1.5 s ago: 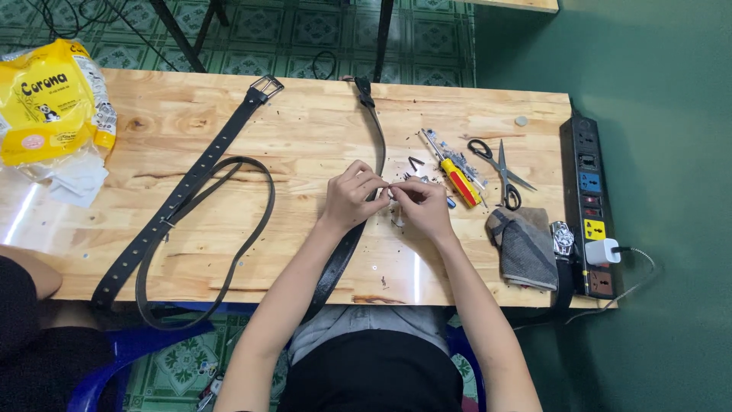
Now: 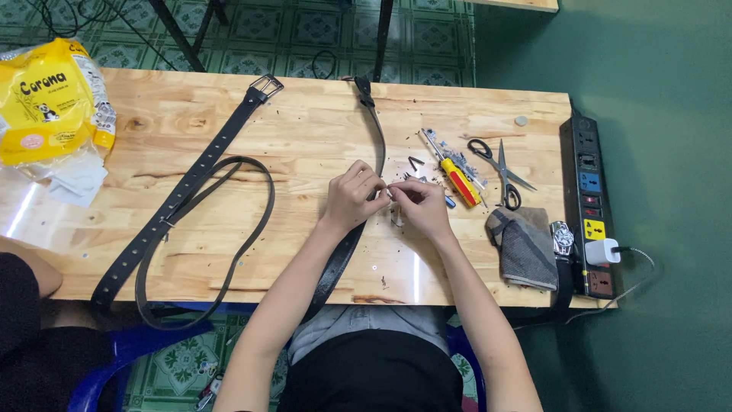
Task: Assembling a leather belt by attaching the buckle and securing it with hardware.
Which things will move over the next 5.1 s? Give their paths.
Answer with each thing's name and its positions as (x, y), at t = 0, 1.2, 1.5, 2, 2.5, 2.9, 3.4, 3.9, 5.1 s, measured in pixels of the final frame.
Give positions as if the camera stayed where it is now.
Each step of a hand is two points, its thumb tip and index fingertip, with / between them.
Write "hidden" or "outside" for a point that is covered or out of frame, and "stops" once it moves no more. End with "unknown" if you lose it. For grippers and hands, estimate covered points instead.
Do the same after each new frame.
small thin black leather strip: (387, 188) (395, 179) (392, 180) (396, 181) (400, 185) stops
left hand: (379, 185)/(380, 192) (394, 182)/(392, 167) (387, 179)/(386, 167) (394, 184)/(394, 171) (398, 189)/(399, 179) (400, 191)/(399, 179) (402, 191)/(405, 190) (396, 189)/(396, 188) (397, 188)/(398, 180)
right hand: (391, 190)/(386, 187) (402, 182)/(396, 180) (396, 184)/(394, 178) (394, 189)/(398, 184) (397, 194)/(400, 191) (407, 191)/(403, 190) (406, 190)/(403, 189) (415, 189)/(414, 185) (400, 187)/(405, 185)

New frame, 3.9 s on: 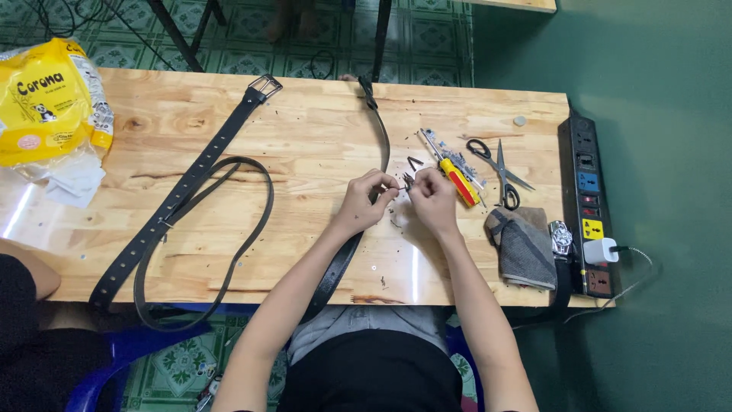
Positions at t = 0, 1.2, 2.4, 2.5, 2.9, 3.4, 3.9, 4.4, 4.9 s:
small thin black leather strip: (401, 189) (402, 186) (398, 173) (398, 173) (398, 179) (404, 186) stops
left hand: (397, 189)/(398, 188) (398, 187)/(400, 180) (392, 176)/(394, 169) (392, 177)/(394, 170) (396, 181)/(396, 175) (401, 185)/(403, 184) stops
right hand: (416, 189)/(415, 185) (401, 187)/(406, 185) (397, 186)/(397, 182) (401, 182)/(398, 179) (398, 185)/(401, 181) (404, 187)/(407, 186) (407, 190)/(407, 188) (405, 187)/(408, 187) (401, 185)/(403, 188)

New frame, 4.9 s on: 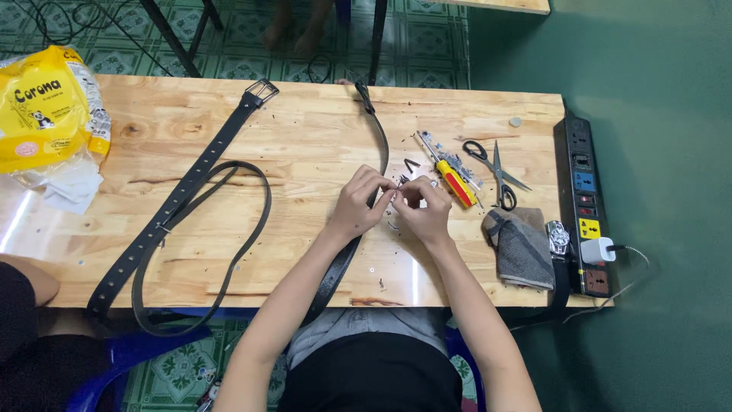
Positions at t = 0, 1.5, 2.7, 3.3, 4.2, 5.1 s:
small thin black leather strip: (397, 189) (401, 192) (389, 176) (396, 184) stops
left hand: (395, 189)/(394, 189) (399, 193)/(397, 195) (383, 178)/(385, 175) (391, 186)/(390, 182) stops
right hand: (398, 188)/(400, 190) (413, 188)/(416, 188) (399, 182)/(403, 188) (399, 185)/(398, 186) (399, 185)/(395, 184) (411, 185)/(409, 185)

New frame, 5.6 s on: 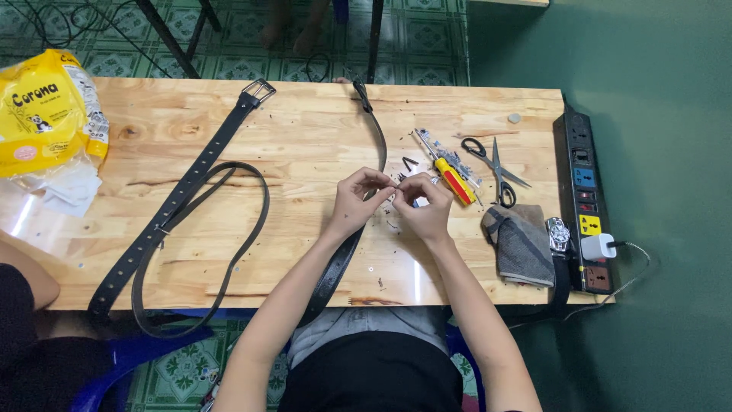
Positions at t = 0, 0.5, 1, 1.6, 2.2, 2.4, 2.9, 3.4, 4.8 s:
left hand: (395, 189)/(389, 179) (397, 193)/(392, 183) (395, 189)/(388, 181) (396, 193)/(389, 184) (395, 189)/(385, 179) (394, 187)/(385, 176) (392, 186)/(383, 174) (385, 179)/(377, 168) (387, 185)/(386, 174)

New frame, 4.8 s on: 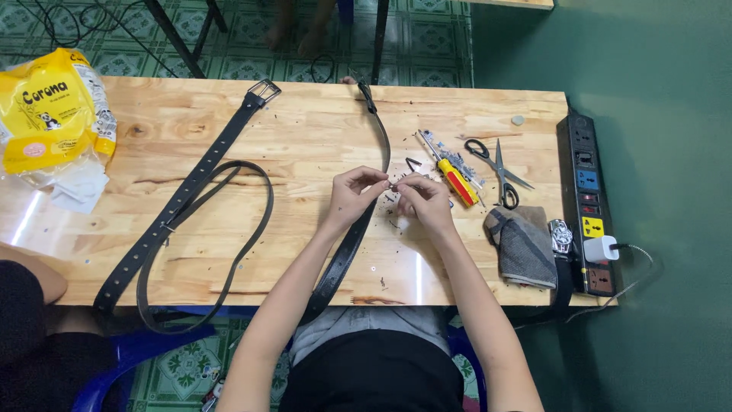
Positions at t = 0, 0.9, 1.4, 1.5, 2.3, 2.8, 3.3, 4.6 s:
small thin black leather strip: (391, 184) (393, 185) (389, 187) (389, 187) (391, 187) (412, 197) (459, 209) (388, 179)
left hand: (390, 184)/(389, 174) (392, 187)/(395, 183) (386, 187)/(387, 187) (387, 185)/(387, 186) (390, 189)/(389, 186) (411, 199)/(407, 196) (457, 205)/(448, 203) (381, 184)/(384, 180)
right hand: (400, 187)/(397, 186) (396, 188)/(395, 184) (392, 190)/(389, 186) (393, 189)/(391, 186) (395, 188)/(391, 187) (415, 199)/(413, 196) (466, 210)/(464, 209) (399, 181)/(396, 178)

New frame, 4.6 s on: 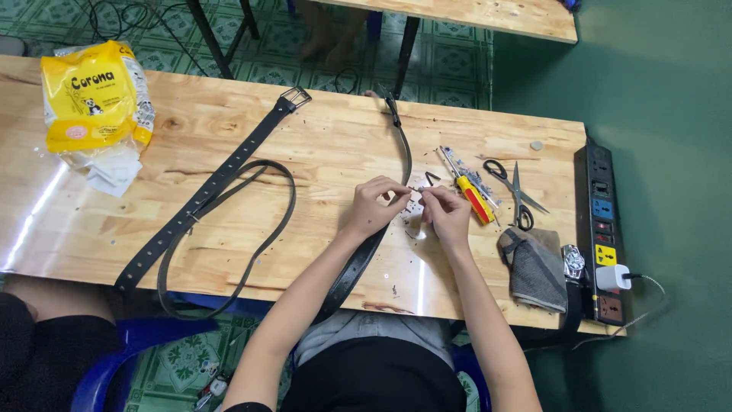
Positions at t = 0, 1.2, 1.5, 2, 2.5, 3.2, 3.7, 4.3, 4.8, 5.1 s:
small thin black leather strip: (415, 191) (411, 200) (413, 199) (415, 193) (417, 193) (414, 195) (410, 200) (410, 201) (387, 185) (403, 183)
blue-handled cutting pliers: (457, 205) (457, 205) (457, 205) (457, 205) (457, 205) (457, 205) (457, 205) (457, 205) (457, 205) (434, 211)
left hand: (408, 194)/(412, 192) (408, 199)/(406, 202) (397, 186)/(396, 190) (411, 194)/(410, 191) (413, 196)/(415, 194) (411, 198)/(411, 195) (408, 198)/(406, 199) (402, 195)/(401, 195) (392, 184)/(393, 184) (396, 192)/(400, 175)
right hand: (425, 194)/(422, 190) (418, 202)/(414, 201) (424, 200)/(420, 198) (423, 196)/(420, 192) (419, 197)/(416, 193) (420, 198)/(414, 195) (419, 201)/(414, 200) (420, 205)/(415, 207) (424, 216)/(417, 219) (435, 192)/(430, 189)

